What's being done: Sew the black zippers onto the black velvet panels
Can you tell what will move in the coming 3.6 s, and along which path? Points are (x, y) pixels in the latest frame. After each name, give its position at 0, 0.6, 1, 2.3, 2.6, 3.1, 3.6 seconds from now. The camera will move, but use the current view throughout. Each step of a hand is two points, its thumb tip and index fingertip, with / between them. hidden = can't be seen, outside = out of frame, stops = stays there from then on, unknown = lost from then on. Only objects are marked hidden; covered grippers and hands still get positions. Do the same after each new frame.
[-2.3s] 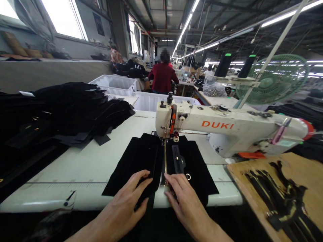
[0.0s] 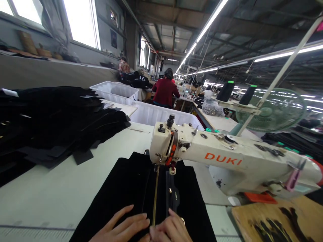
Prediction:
black velvet panel pair with zipper: hidden (151, 182) (152, 173) (152, 169) (151, 166) stops

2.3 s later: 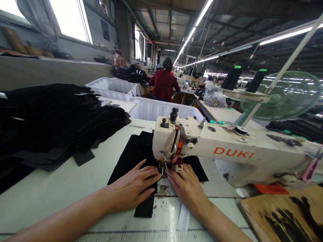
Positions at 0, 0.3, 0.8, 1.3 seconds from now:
left hand: (152, 189)/(165, 179) (152, 188)/(166, 179) (155, 173)/(161, 173) (154, 176)/(163, 174)
right hand: (171, 177)/(167, 171) (165, 179)/(159, 174) (165, 172)/(163, 172) (164, 172)/(163, 171)

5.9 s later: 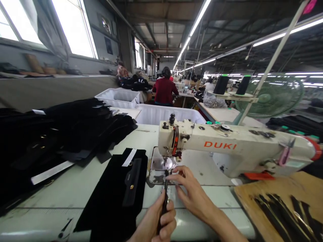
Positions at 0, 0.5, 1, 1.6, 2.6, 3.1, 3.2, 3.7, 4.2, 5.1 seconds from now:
black zipper with gold teeth: (165, 202) (169, 204) (172, 199) (172, 195) (170, 191) (168, 183) (167, 183) (170, 193) (170, 187) (170, 199)
black velvet panel with leather tab: (117, 195) (117, 195) (117, 195) (148, 193) (143, 185) (144, 178) (143, 178) (144, 187) (144, 180) (140, 191)
right hand: (180, 185)/(169, 181) (175, 184)/(166, 179) (172, 184)/(166, 174) (172, 186)/(167, 174) (173, 187)/(166, 172) (172, 179)/(166, 166) (172, 179)/(166, 166) (175, 181)/(167, 170) (183, 211)/(179, 216) (173, 241)/(165, 231)

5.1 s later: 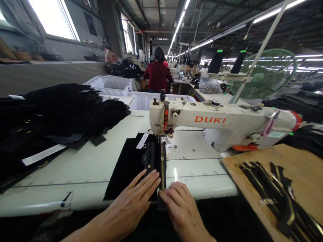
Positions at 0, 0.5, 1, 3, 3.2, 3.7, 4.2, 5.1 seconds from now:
black zipper with gold teeth: (163, 169) (163, 168) (162, 157) (161, 159) (161, 158) (161, 153) (160, 144) (158, 141)
black velvet panel with leather tab: (135, 167) (133, 167) (137, 156) (137, 152) (136, 151) (139, 146) (139, 137) (137, 134)
left hand: (143, 196)/(164, 182) (152, 211)/(167, 179) (156, 174)/(168, 166) (154, 185)/(167, 163) (151, 185)/(165, 163) (153, 169)/(164, 149) (154, 162)/(164, 145) (155, 159)/(162, 144)
right hand: (166, 199)/(158, 193) (172, 172)/(160, 164) (166, 157)/(157, 152) unknown

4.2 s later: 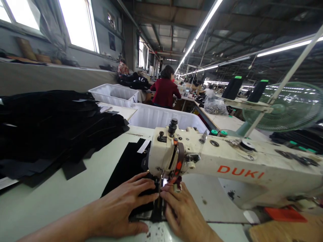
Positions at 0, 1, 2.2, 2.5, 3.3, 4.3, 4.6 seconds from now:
black zipper with gold teeth: (159, 192) (157, 182) (160, 205) (152, 233) (155, 227) (156, 220) (157, 217)
black velvet panel with leather tab: (131, 175) (130, 167) (192, 202) (191, 232) (191, 222) (190, 213) (189, 211)
plain black velvet panel: hidden hidden (73, 141) (113, 227) (117, 220) (121, 210) (123, 207)
left hand: (147, 229)/(165, 196) (148, 222)/(163, 191) (87, 138)/(84, 138) outside (148, 236)/(159, 203) (149, 221)/(161, 192) (149, 218)/(162, 190)
right hand: (169, 204)/(158, 198) (171, 199)/(160, 186) (162, 231)/(152, 222) outside/(148, 224) outside/(153, 223) (164, 216)/(157, 193) (166, 213)/(158, 190)

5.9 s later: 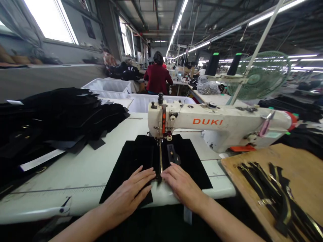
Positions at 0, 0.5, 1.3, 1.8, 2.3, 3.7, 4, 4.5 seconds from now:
black zipper with gold teeth: (160, 160) (161, 162) (160, 163) (161, 162) (160, 155) (159, 143) stops
black velvet panel with leather tab: (184, 163) (185, 163) (184, 163) (183, 162) (182, 158) (180, 146) stops
plain black velvet panel: (132, 166) (133, 167) (132, 168) (132, 167) (134, 158) (138, 139) stops
left hand: (150, 186)/(158, 173) (151, 193)/(161, 179) (151, 195)/(163, 185) (151, 195)/(163, 187) (151, 185)/(162, 175) (152, 154)/(161, 147) (152, 154)/(162, 147) (151, 155)/(160, 149)
right hand: (168, 179)/(160, 177) (170, 190)/(159, 180) (163, 185)/(158, 185) (166, 187)/(156, 185) (163, 173)/(161, 176) (164, 149)/(162, 143) (162, 146)/(161, 141) (164, 144)/(163, 143)

